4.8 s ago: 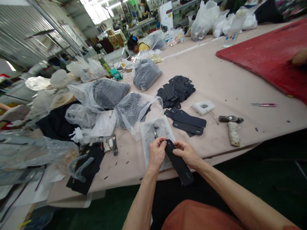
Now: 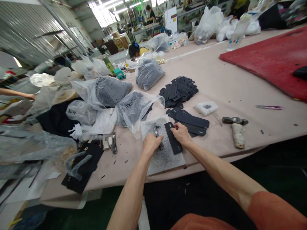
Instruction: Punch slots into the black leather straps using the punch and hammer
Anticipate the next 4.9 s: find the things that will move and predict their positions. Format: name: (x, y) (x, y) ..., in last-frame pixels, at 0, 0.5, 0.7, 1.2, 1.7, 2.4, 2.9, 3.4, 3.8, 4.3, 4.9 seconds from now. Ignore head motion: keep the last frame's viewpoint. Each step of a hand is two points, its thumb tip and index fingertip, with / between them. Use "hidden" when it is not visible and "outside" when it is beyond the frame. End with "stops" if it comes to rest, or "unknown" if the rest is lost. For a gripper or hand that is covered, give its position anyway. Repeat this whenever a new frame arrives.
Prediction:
black leather strap: (173, 138) (172, 139) (172, 139) (170, 134) stops
metal slot punch: (158, 136) (156, 135) (153, 135) (164, 137) (162, 140) (164, 142) (165, 141) (167, 141) (170, 140) (172, 139) (174, 139)
hammer with white wrapped handle: (237, 130) (237, 130) (237, 130) (237, 130) (237, 130) (237, 130) (237, 130) (237, 130) (237, 130) (237, 128) (225, 113)
left hand: (162, 136)/(158, 142) (160, 139)/(157, 142) (160, 139)/(157, 140) (170, 142)/(171, 140) (171, 143)/(172, 142) (173, 144)/(171, 143) (173, 143)/(172, 142) (173, 143)/(174, 142) stops
right hand: (172, 129)/(173, 128) (178, 141)/(178, 140) (180, 149)/(180, 146) (178, 144)/(177, 142) (179, 148)/(177, 144) (179, 148)/(178, 144) (179, 148)/(177, 144) (179, 148)/(177, 144) (185, 147)/(183, 143) (230, 133)/(240, 128) (222, 128)/(221, 120)

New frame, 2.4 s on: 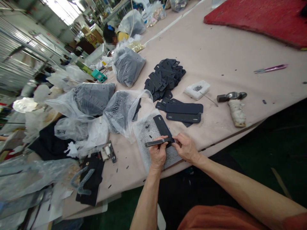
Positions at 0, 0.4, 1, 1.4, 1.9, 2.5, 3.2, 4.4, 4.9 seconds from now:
metal slot punch: (156, 142) (157, 141) (160, 140) (163, 138) (165, 136) (167, 136) (169, 138) (164, 136) (151, 137)
hammer with white wrapped handle: (236, 107) (236, 107) (236, 107) (236, 107) (234, 105) (210, 100) (154, 146) (232, 112) (232, 112)
left hand: (166, 142)/(165, 141) (166, 141)/(165, 140) (167, 141)/(167, 139) (167, 140)/(169, 137) (168, 141)/(169, 138) (168, 142)/(170, 139) (167, 141)/(170, 141) (167, 140)/(168, 137) (160, 138)/(162, 136)
right hand: (174, 143)/(172, 140) (174, 143)/(172, 139) (175, 143)/(172, 139) (180, 142)/(177, 138) (227, 113)/(237, 104) (208, 122)/(207, 110) (176, 156)/(149, 139) (195, 122)/(193, 120) (173, 134)/(172, 134)

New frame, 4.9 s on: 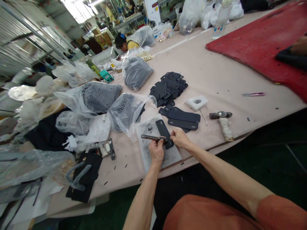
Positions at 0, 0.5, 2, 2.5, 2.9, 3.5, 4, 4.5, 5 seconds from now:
metal slot punch: (153, 137) (154, 139) (160, 143) (157, 145) (149, 145) (148, 143) (146, 140) (158, 136) (154, 137)
left hand: (162, 139)/(164, 138) (162, 142)/(163, 140) (165, 142)/(166, 144) (163, 144)/(163, 146) (158, 142)/(158, 145) (157, 144)/(156, 147) (157, 143)/(157, 141) (166, 144)/(167, 141) (163, 142)/(163, 140)
right hand: (173, 137)/(172, 137) (174, 144)/(172, 140) (177, 145)/(172, 143) (174, 148)/(173, 148) (176, 156)/(176, 158) (172, 144)/(176, 146) (170, 142)/(169, 140) (169, 141)/(167, 139) (171, 139)/(170, 138)

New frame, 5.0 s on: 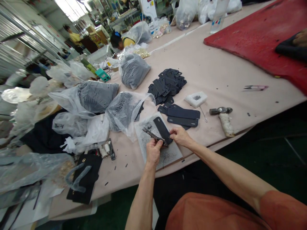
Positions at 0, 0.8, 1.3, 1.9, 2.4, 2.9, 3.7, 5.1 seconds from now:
metal slot punch: (154, 135) (155, 137) (158, 136) (162, 137) (163, 138) (165, 137) (167, 140) (157, 139)
hammer with white wrapped handle: (224, 119) (224, 119) (224, 119) (224, 119) (223, 116) (209, 120) (170, 129) (221, 122)
right hand: (171, 137)/(170, 136) (173, 140)/(169, 136) (173, 140)/(169, 136) (173, 141)/(168, 136) (209, 123)/(215, 115) unknown

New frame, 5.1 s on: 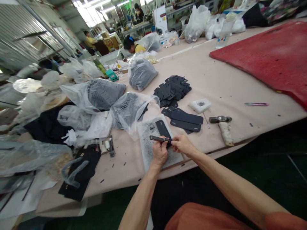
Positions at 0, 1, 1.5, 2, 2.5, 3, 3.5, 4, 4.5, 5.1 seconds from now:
black leather strap: (164, 132) (161, 138) (162, 139) (161, 138) (158, 138) (152, 140) (159, 131) (163, 128) (168, 98) hidden
metal slot punch: (159, 139) (161, 140) (154, 142) (155, 140) (151, 143) (146, 146) (154, 134) (158, 131) (150, 139) (152, 142)
black leather strap: (188, 118) (188, 118) (188, 118) (188, 118) (188, 118) (188, 118) (188, 118) (188, 118) (188, 118) (181, 116)
left hand: (165, 141)/(167, 140) (166, 150)/(168, 147) (163, 147)/(162, 145) (165, 150)/(164, 148) (159, 151)/(159, 151) (154, 151)/(154, 150) (162, 139)/(162, 137) (168, 137)/(168, 136) (158, 142)/(158, 141) (158, 144)/(159, 142)
right hand: (172, 144)/(171, 144) (173, 146)/(171, 145) (174, 146)/(170, 142) (172, 151)/(167, 147) (173, 140)/(174, 142) (196, 143)/(197, 141) (221, 156)/(218, 156) (174, 137)/(175, 139) (175, 106)/(174, 107) (185, 121)/(186, 120)

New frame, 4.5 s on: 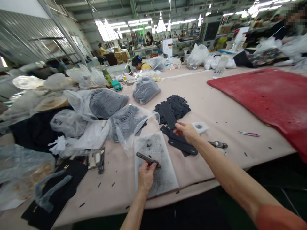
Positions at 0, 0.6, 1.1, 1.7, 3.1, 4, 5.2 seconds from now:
metal slot punch: (148, 159) (149, 163) (148, 162) (149, 161) (149, 159) (157, 151) (166, 146)
black leather strap: (182, 139) (180, 137) (182, 136) (195, 123) (168, 167) (169, 166) (175, 173)
left hand: (155, 164)/(156, 162) (156, 167)/(157, 164) (155, 166)/(156, 164) (155, 165)/(156, 162) (156, 162)/(157, 161) (164, 154)/(164, 152) unknown
right hand: (176, 128)/(175, 129) (184, 143)/(186, 142) (189, 140)/(190, 142) (199, 130)/(198, 129) (168, 168)/(172, 157) (170, 168)/(171, 159) (167, 151)/(164, 145)

